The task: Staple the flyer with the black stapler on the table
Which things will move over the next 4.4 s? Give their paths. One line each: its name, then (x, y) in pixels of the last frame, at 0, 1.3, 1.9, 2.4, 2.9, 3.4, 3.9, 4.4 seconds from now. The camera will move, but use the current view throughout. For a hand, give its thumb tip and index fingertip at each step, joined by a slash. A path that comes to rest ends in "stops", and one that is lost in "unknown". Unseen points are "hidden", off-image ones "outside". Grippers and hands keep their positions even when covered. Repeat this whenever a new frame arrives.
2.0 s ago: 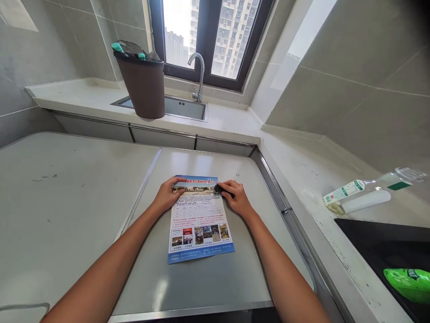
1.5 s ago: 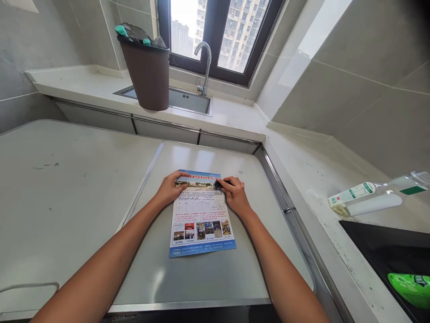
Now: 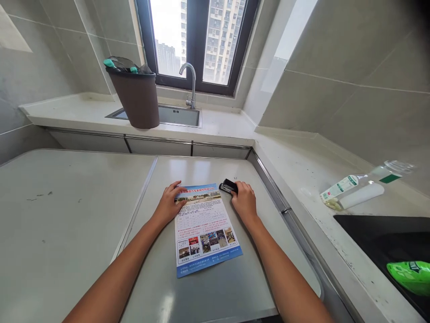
printed flyer: (204, 226) (249, 232) (249, 232) (249, 232) (249, 232) (242, 226) (196, 221) (153, 221)
black stapler: (229, 188) (243, 216) stops
left hand: (184, 200)/(187, 192) (162, 185)/(155, 199) (174, 192)/(163, 202) (173, 191)/(163, 201) (168, 188)/(158, 200) (169, 188)/(159, 200) (158, 181)/(150, 196) (149, 187)/(148, 201)
right hand: (236, 191)/(233, 184) (243, 221)/(244, 212) (263, 203)/(267, 218) (260, 203)/(265, 215) (258, 195)/(261, 208) (235, 189)/(232, 183) (197, 186)/(196, 175) (165, 187)/(163, 174)

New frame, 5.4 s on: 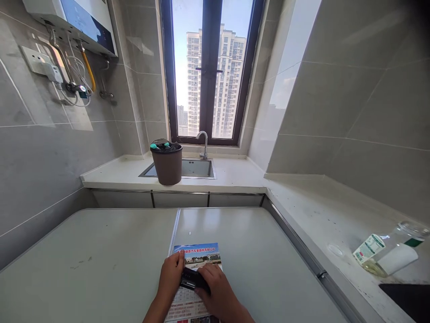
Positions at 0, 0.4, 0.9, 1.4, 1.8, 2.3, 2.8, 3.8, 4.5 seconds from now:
black stapler: (195, 279) (199, 275) (200, 276) (200, 276) (200, 276) (200, 275) (199, 276) (198, 282) (206, 282)
left hand: (185, 250)/(184, 267) (184, 250)/(183, 268) (181, 249)/(180, 267) (183, 249)/(184, 266) (183, 249)/(185, 265) (180, 246)/(187, 251) (177, 246)/(186, 250) (175, 250)/(182, 243) (157, 250)/(161, 243)
right hand: (199, 293)/(195, 277) (205, 280)/(201, 266) (217, 266)/(219, 284) (218, 267)/(225, 284) (217, 263)/(223, 283) (218, 264)/(224, 282) (202, 283)/(202, 266) (203, 297)/(190, 295) (210, 289)/(205, 276)

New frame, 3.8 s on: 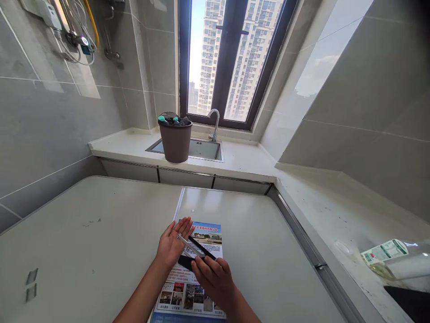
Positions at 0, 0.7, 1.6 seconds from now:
black stapler: (197, 255) (203, 255) (207, 261)
left hand: (177, 224)/(184, 219) (160, 222)/(164, 216) (157, 221)/(164, 215)
right hand: (201, 269)/(189, 266) (208, 262)/(204, 251) (193, 214)/(189, 214)

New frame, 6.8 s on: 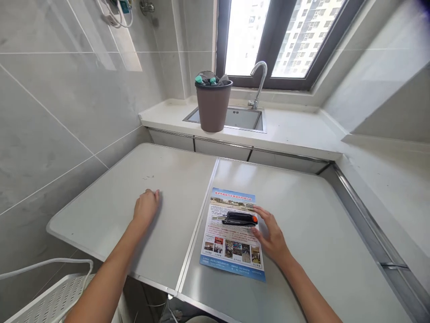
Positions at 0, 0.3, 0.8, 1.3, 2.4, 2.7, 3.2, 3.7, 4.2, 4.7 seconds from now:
black stapler: (240, 219) (239, 220) (248, 226) (248, 226) (249, 227) (249, 227) (248, 226) (248, 226) (248, 228) (251, 240)
strip of staples: hidden hidden hidden (216, 199) (224, 218) (225, 221) hidden hidden hidden hidden
left hand: (159, 191)/(154, 197) (214, 177)/(209, 179) (230, 184)/(225, 184) (218, 189)/(221, 194) (226, 216)/(229, 209) (229, 223)/(229, 217) (232, 226)/(231, 222) (233, 227)/(231, 222) (223, 226)/(224, 222) (246, 249)/(245, 230)
right hand: (254, 226)/(253, 211) (252, 227)/(247, 214) (260, 235)/(254, 222) (255, 234)/(253, 221) (252, 233)/(252, 222) (252, 233)/(252, 222) (252, 233)/(252, 222) (252, 233)/(251, 222) (251, 234)/(249, 219) (250, 247)/(249, 236)

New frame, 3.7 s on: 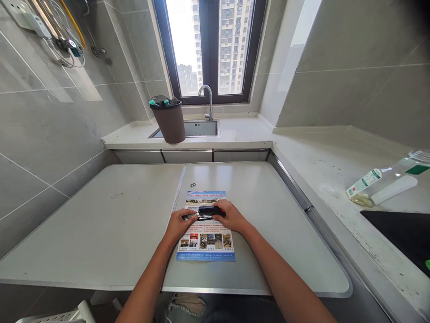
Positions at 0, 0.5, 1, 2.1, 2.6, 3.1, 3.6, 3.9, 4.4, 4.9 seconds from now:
printed flyer: (206, 225) (206, 225) (206, 225) (209, 228) (207, 228) (222, 223) (225, 224) stops
black stapler: (210, 213) (210, 213) (211, 221) (231, 192) (208, 209) (220, 216) (222, 210) (224, 212) (226, 212) (228, 215)
left hand: (197, 216)/(197, 213) (190, 218)/(191, 215) (206, 228)/(204, 213) (209, 202)/(209, 192) (201, 199)/(208, 193) (203, 202)/(210, 204) (211, 220)/(214, 213) (209, 222)/(209, 215) stops
right hand: (214, 217)/(212, 208) (213, 217)/(209, 205) (209, 226)/(207, 216) (234, 192)/(231, 185) (212, 213)/(206, 202) (220, 220)/(213, 209) (223, 217)/(221, 209) (230, 219)/(225, 205) (230, 220)/(229, 208) (243, 214)/(231, 207)

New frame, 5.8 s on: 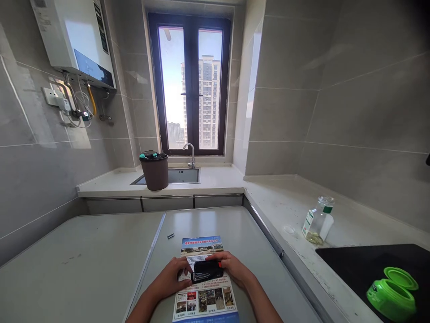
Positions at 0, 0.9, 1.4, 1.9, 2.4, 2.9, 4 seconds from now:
black stapler: (207, 270) (203, 260) (200, 259) (206, 262) (207, 268) (203, 269) (203, 269)
strip of staples: hidden hidden hidden hidden hidden (189, 253) (230, 226)
left hand: (188, 284)/(189, 277) (188, 256)/(191, 254) (185, 256)/(189, 250) (173, 244)/(173, 238) (184, 252)/(186, 246) (189, 263)/(189, 253) (175, 242)/(175, 247)
right hand: (221, 269)/(206, 260) (211, 266)/(200, 257) (204, 264)/(194, 261) (207, 270)/(204, 257) (207, 271)/(206, 259) (196, 263)/(190, 262) (231, 227)/(230, 228)

